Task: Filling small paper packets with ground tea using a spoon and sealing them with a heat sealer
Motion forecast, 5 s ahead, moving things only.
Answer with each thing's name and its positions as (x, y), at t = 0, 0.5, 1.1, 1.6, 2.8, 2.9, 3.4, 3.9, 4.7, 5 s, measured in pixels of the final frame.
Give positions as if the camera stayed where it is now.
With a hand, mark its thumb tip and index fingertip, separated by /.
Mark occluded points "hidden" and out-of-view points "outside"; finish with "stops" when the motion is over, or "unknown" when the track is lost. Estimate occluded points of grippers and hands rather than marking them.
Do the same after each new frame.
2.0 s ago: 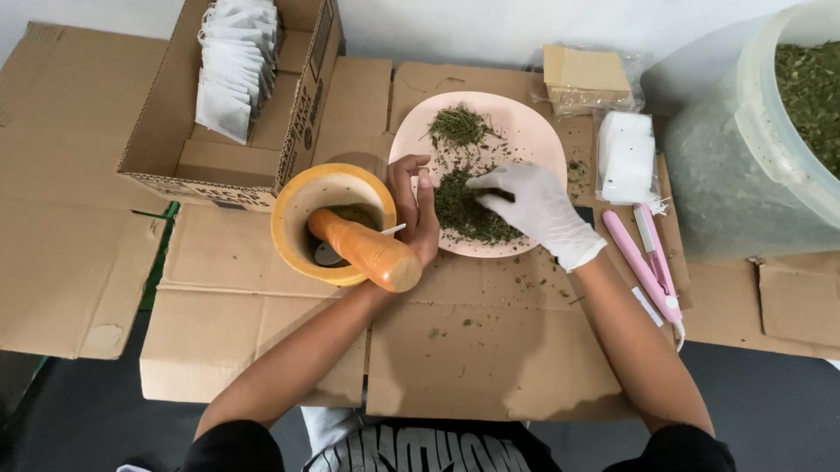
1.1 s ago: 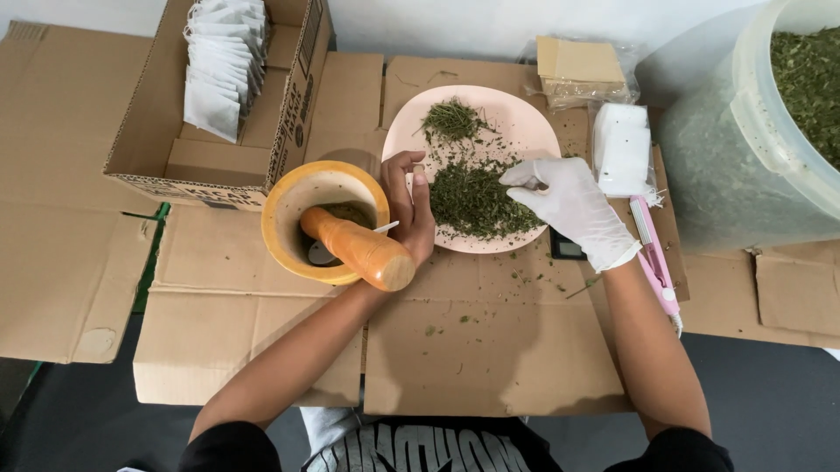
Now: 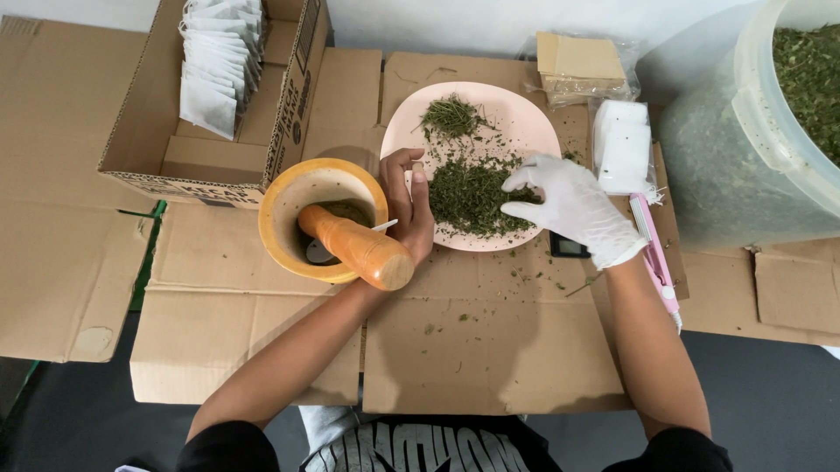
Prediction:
right hand: (505, 203)/(503, 191) (521, 187)/(512, 176) (473, 111)/(468, 100) (469, 141)/(454, 145) (527, 165)/(503, 150) (538, 173)/(517, 154) (515, 186)/(506, 163) (499, 195)/(498, 182) (509, 183)/(498, 175) (511, 182)/(498, 178)

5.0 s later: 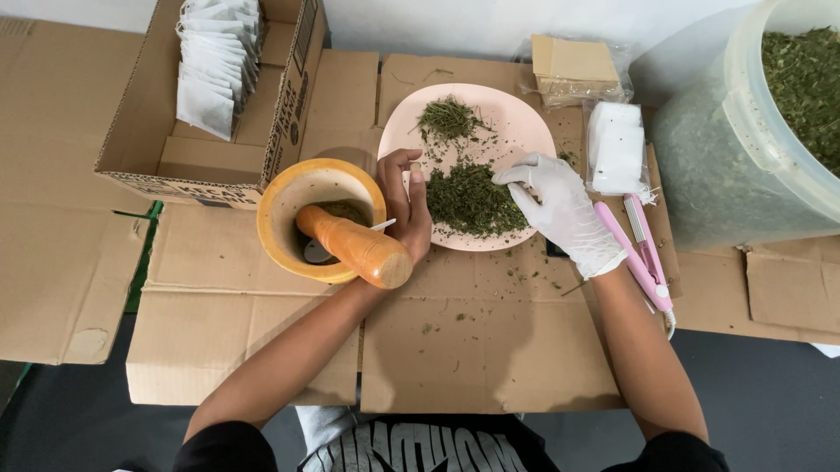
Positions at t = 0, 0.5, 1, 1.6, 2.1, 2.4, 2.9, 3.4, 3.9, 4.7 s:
right hand: (507, 183)/(494, 179) (503, 185)/(502, 179) (498, 169)/(499, 162) (462, 95)/(463, 117) (464, 177)/(455, 158) (468, 191)/(460, 177) (496, 187)/(487, 157) (500, 178)/(499, 170) (487, 194)/(489, 191) (481, 196)/(484, 194)

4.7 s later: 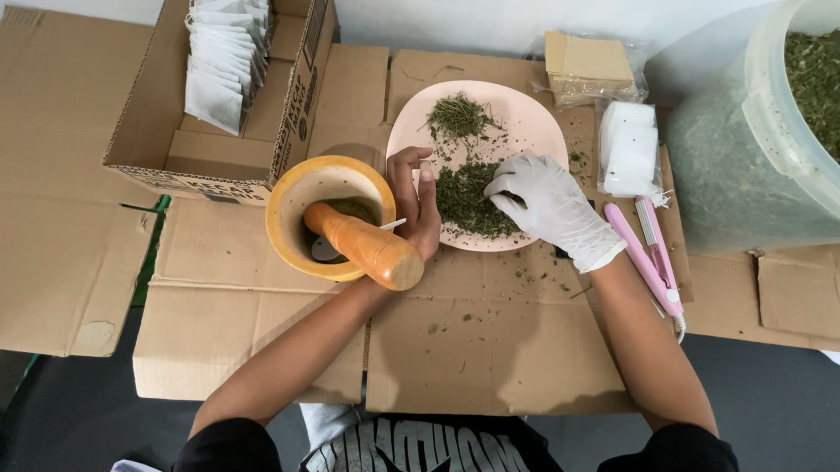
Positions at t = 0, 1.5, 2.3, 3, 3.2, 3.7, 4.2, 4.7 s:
right hand: (492, 195)/(494, 193) (487, 123)/(489, 126) (470, 191)/(475, 180) (499, 158)/(495, 146) (497, 156)/(498, 144) (480, 100)/(485, 76) (506, 172)/(492, 167) (503, 178)/(498, 162)

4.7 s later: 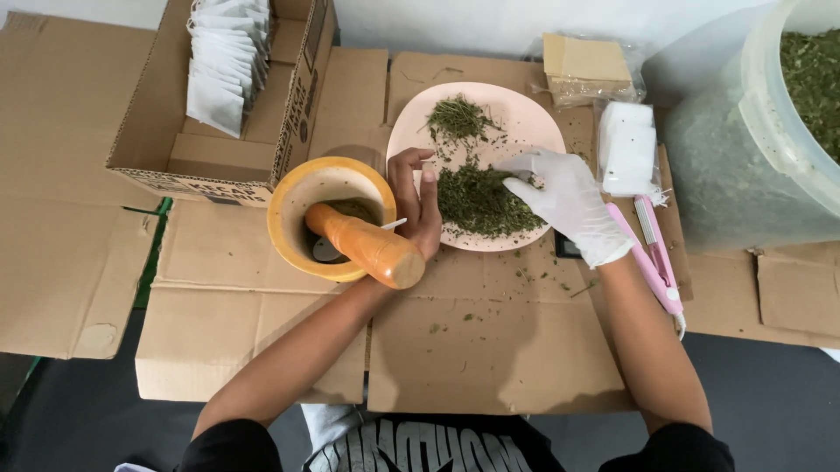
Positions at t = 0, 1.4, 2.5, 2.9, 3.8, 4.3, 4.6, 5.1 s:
right hand: (502, 178)/(497, 162) (501, 190)/(489, 176) (491, 94)/(489, 82) (469, 166)/(467, 148) (508, 177)/(501, 155) (500, 184)/(486, 174) (499, 180)/(495, 175) (510, 139)/(514, 123)

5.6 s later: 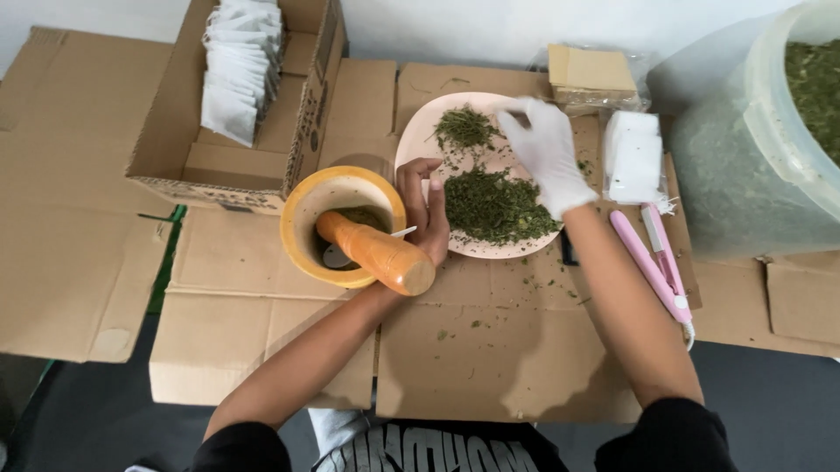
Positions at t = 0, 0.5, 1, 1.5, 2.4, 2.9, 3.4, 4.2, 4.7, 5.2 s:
right hand: (489, 116)/(496, 110) (495, 182)/(492, 168) (506, 214)/(502, 187) (516, 187)/(520, 168) (513, 197)/(513, 179) (521, 196)/(513, 184) (522, 186)/(518, 173) (484, 107)/(484, 97) (475, 202)/(471, 187) (505, 180)/(496, 159)

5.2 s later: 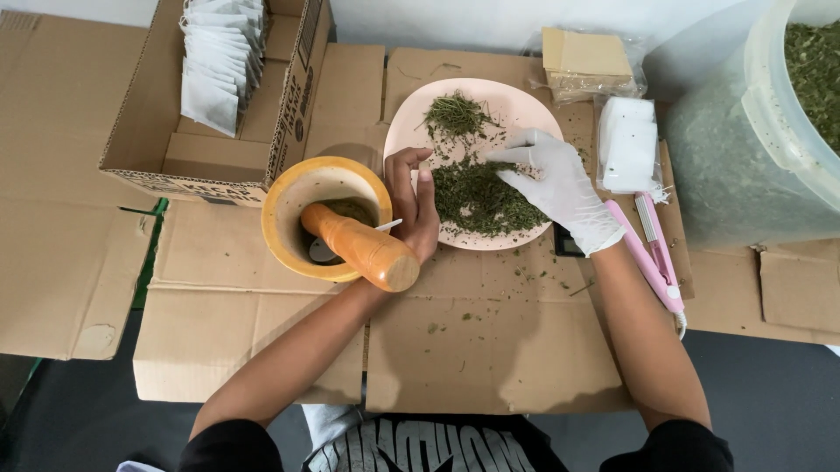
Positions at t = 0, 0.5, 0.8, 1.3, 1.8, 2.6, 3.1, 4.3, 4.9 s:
right hand: (496, 169)/(487, 148) (501, 173)/(493, 159) (501, 174)/(497, 155) (506, 175)/(502, 157) (514, 164)/(513, 162) (477, 109)/(472, 96) (498, 168)/(485, 159) (485, 124)/(482, 136) (467, 205)/(462, 170)

